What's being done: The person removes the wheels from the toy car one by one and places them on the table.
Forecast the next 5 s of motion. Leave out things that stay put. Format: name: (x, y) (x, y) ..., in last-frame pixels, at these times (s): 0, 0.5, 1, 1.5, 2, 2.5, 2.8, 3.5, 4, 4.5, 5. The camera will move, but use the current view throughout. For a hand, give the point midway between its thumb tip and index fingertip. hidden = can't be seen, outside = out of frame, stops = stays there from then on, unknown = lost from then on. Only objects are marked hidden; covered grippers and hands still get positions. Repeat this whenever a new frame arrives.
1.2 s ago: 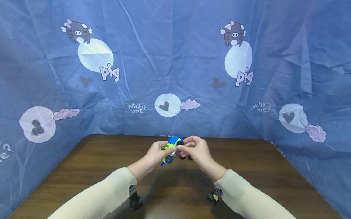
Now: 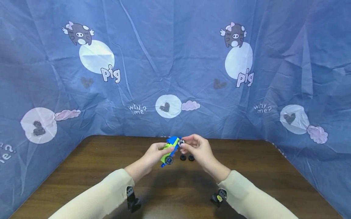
black toy wheel: (182, 143) (188, 142) (195, 142) (198, 144) (199, 149) (200, 157) stops
black toy wheel: (168, 160) (171, 164) (171, 165) (170, 164) (170, 164) (171, 165) (172, 166) (173, 164) (174, 164) (175, 163) (177, 166)
left hand: (173, 145) (171, 147) (171, 148) (171, 148) (171, 149) (171, 148) (172, 150) (172, 152) (173, 152) (174, 152) (175, 154)
right hand: (180, 140) (187, 139) (193, 139) (197, 141) (198, 147) (198, 154) (198, 154) (200, 153) (199, 152) (191, 154) (179, 163)

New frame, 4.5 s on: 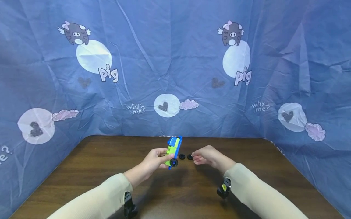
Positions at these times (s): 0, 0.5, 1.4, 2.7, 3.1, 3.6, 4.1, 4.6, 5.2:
green and blue toy car: (173, 151) (174, 152) (172, 153) (170, 149) (169, 147) (169, 143) (170, 145) (171, 148) (171, 148)
black toy wheel: (174, 162) (175, 165) (174, 164) (171, 160) (171, 158) (171, 154) (177, 147) (192, 145) (203, 147)
right hand: (190, 153) (177, 162) (172, 165) (169, 162) (168, 160) (168, 157) (175, 146) (189, 142) (201, 145)

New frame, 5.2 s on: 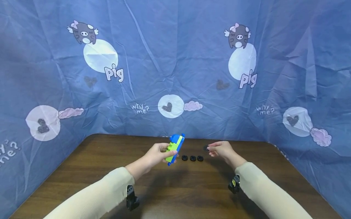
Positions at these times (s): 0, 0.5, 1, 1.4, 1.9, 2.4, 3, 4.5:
green and blue toy car: (175, 149) (175, 151) (175, 152) (176, 152) (177, 154) (180, 154) (182, 154) (183, 162)
black toy wheel: (206, 148) (207, 152) (209, 158) (209, 158) (209, 159) (209, 158) hidden hidden
left hand: (175, 148) (176, 150) (176, 151) (177, 152) (178, 154) (178, 153) (180, 153) (172, 160)
right hand: (204, 146) (206, 150) (207, 155) (209, 155) (209, 156) (209, 153) (201, 149) (191, 157)

